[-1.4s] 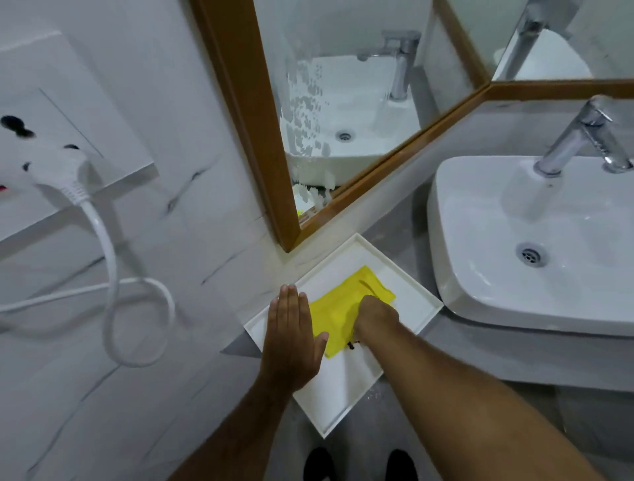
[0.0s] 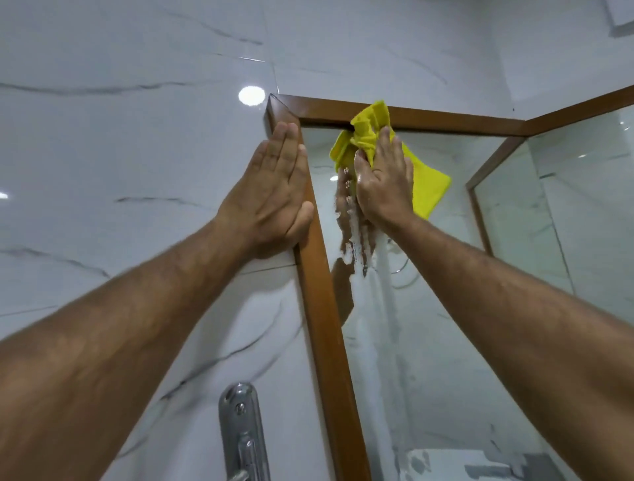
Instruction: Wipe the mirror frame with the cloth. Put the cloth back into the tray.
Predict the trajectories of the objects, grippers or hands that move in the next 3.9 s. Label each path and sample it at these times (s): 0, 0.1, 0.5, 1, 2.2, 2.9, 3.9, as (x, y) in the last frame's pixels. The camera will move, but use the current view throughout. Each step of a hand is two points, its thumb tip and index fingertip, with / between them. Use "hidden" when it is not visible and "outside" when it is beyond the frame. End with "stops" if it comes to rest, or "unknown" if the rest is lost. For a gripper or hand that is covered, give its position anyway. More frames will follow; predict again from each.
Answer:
yellow cloth: (388, 161) (380, 163) (365, 205) (373, 270) outside outside outside
left hand: (308, 199)/(298, 142) (308, 198)/(299, 138) (306, 200)/(283, 145) (317, 264)/(297, 207) outside/(335, 426) outside outside
right hand: (358, 152)/(378, 126) (354, 166)/(366, 130) (332, 232)/(326, 190) (342, 304)/(336, 253) outside outside outside

